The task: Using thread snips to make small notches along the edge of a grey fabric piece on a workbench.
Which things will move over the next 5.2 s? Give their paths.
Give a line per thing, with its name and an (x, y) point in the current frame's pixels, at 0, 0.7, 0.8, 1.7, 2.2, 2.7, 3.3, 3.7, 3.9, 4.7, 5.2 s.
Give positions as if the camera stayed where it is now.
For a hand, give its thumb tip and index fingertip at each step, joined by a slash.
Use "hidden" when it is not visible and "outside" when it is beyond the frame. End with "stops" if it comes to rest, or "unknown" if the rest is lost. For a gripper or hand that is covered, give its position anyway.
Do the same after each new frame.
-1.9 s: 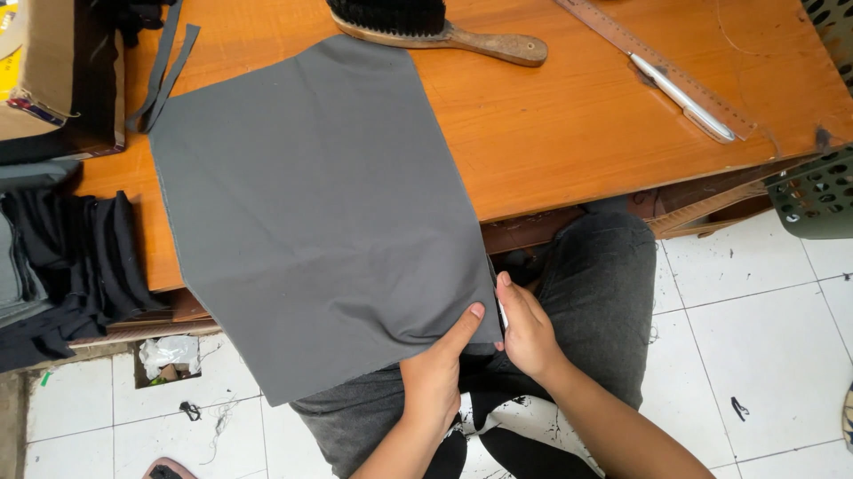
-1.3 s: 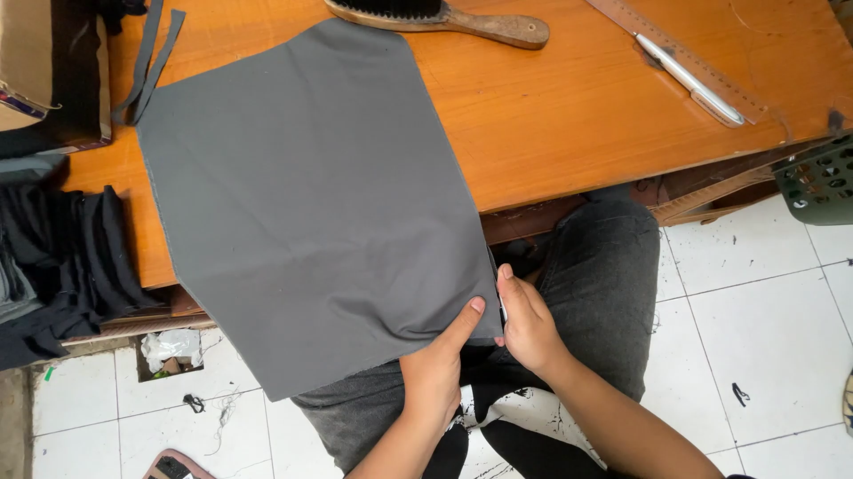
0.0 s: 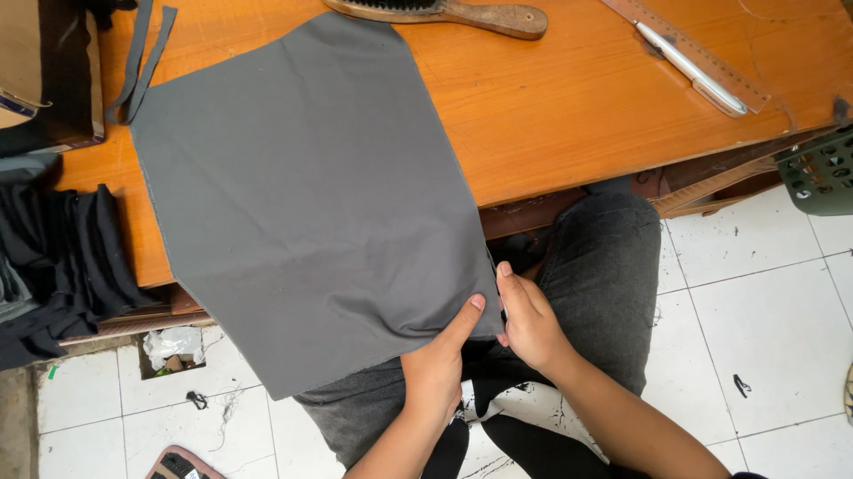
left hand: (477, 298)/(451, 271) (478, 300)/(452, 274) (478, 299)/(451, 274) (478, 302)/(451, 277) (481, 304)/(451, 274) (482, 305)/(459, 279) stops

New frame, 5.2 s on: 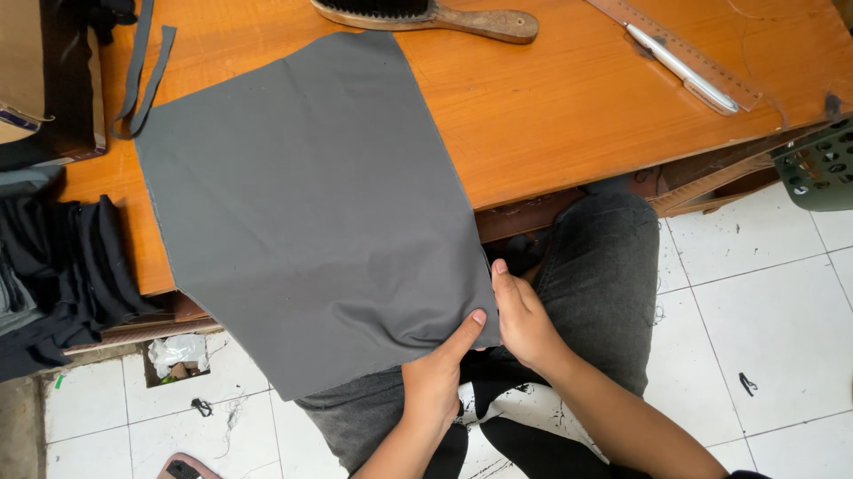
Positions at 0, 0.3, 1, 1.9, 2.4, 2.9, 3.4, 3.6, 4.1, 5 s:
left hand: (479, 314)/(457, 288) (479, 315)/(462, 299) (481, 317)/(468, 305) (483, 321)/(468, 307) (482, 321)/(469, 310) (482, 324)/(470, 310) (483, 327)/(468, 309) (483, 326)/(469, 311) (483, 328)/(469, 311) (485, 333)/(470, 317)

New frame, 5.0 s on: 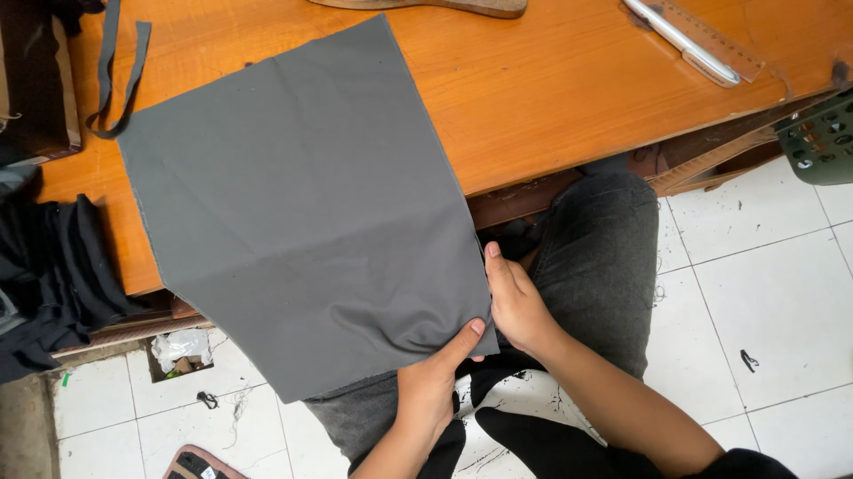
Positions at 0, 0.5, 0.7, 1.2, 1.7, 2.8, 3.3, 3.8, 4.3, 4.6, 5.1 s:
grey fabric piece: (309, 212) (309, 213) (309, 214) (309, 217) (309, 220) (312, 223) (313, 225) stops
left hand: (479, 322)/(464, 306) (479, 326)/(462, 309) (478, 327)/(461, 310) (480, 332)/(461, 314) (481, 337)/(463, 318) (483, 343)/(467, 325) (484, 348)/(465, 329) (484, 350)/(466, 332) (484, 354)/(466, 337) stops
right hand: (492, 244)/(502, 291) (494, 244)/(487, 293) (493, 245)/(489, 293) (494, 243)/(501, 289) (493, 242)/(493, 291) (494, 241)/(471, 283) (492, 241)/(459, 275) (492, 240)/(454, 270) (491, 239)/(447, 252) stops

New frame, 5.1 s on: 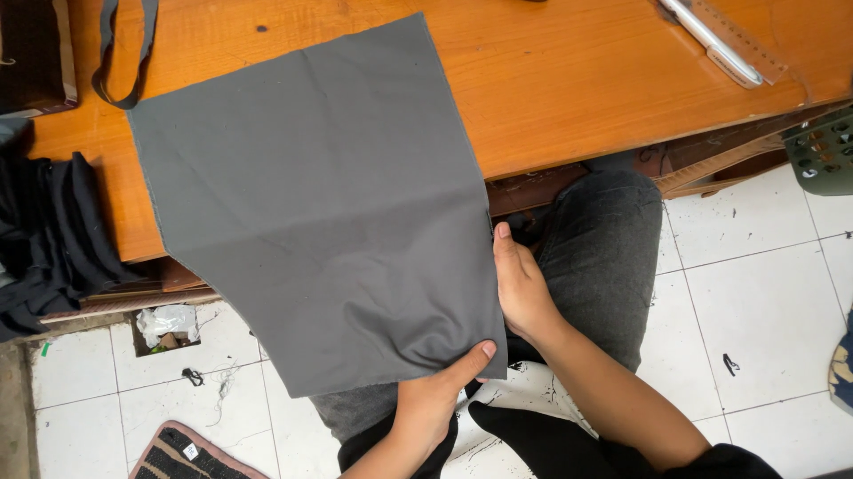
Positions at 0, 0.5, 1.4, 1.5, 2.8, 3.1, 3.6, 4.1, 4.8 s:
left hand: (489, 346)/(470, 328) (488, 350)/(467, 329) (487, 352)/(464, 321) (486, 353)/(464, 321) (486, 358)/(464, 338) (486, 360)/(469, 344) (485, 363)/(465, 347) (482, 367)/(462, 346) (480, 372)/(461, 348)
right hand: (504, 223)/(456, 239) (503, 222)/(456, 238) (506, 226)/(472, 255) (506, 225)/(477, 264) (503, 219)/(456, 238) (504, 218)/(456, 236) (503, 218)/(462, 249) (502, 218)/(461, 250) (500, 219)/(456, 245)

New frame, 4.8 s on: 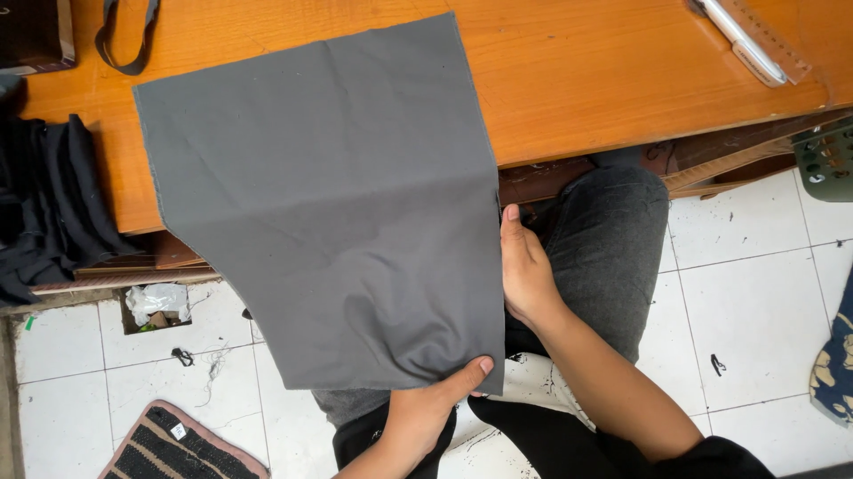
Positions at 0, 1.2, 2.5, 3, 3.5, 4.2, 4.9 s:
grey fabric piece: (333, 201) (331, 210) (331, 220) (330, 234) (350, 240) outside (312, 126)
small black thread snips: (501, 217) (499, 212) (497, 210) (492, 221) (497, 229) outside (519, 219)
left hand: (486, 361)/(466, 336) (484, 368)/(469, 376) (484, 376)/(467, 365) (468, 385)/(433, 342) (469, 393)/(436, 354) (296, 32)/(271, 37) unknown
right hand: (513, 207)/(466, 233) (511, 201)/(505, 252) (509, 199)/(456, 216) (503, 211)/(456, 214) (510, 211)/(483, 257) outside (472, 230)/(508, 241)

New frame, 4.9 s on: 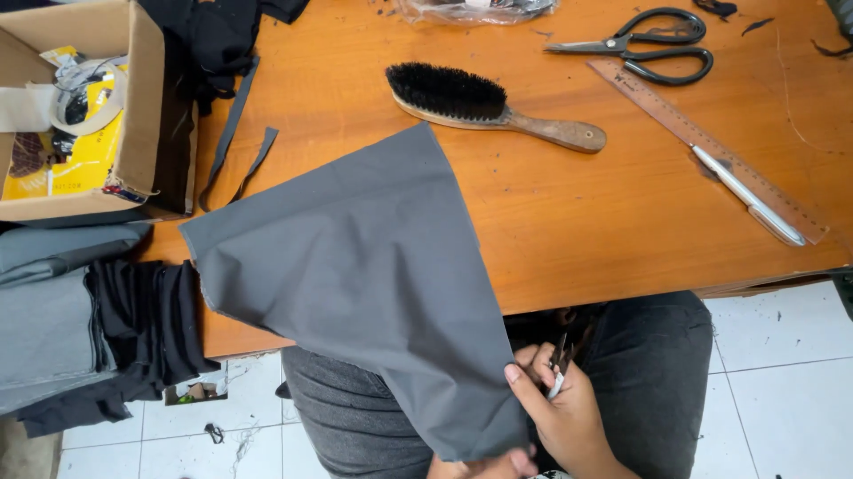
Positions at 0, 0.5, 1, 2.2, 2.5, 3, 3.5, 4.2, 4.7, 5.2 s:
grey fabric piece: (373, 273) (390, 307) (395, 272) (470, 286) (531, 284) (513, 254) (512, 261) (537, 251) (543, 250) (547, 246)
small black thread snips: (557, 367) (583, 413) (597, 352) (631, 303) (580, 184) (551, 194) (559, 194) (560, 193) (563, 161) (530, 182)
right hand: (512, 374)/(547, 388) (535, 423)/(582, 428) (598, 351)/(586, 378) (591, 297)/(594, 272) (561, 186)/(560, 190) (528, 202)/(529, 198) (529, 204)/(534, 201) (531, 203)/(536, 199) (579, 139)/(542, 169) (534, 155)/(566, 189)

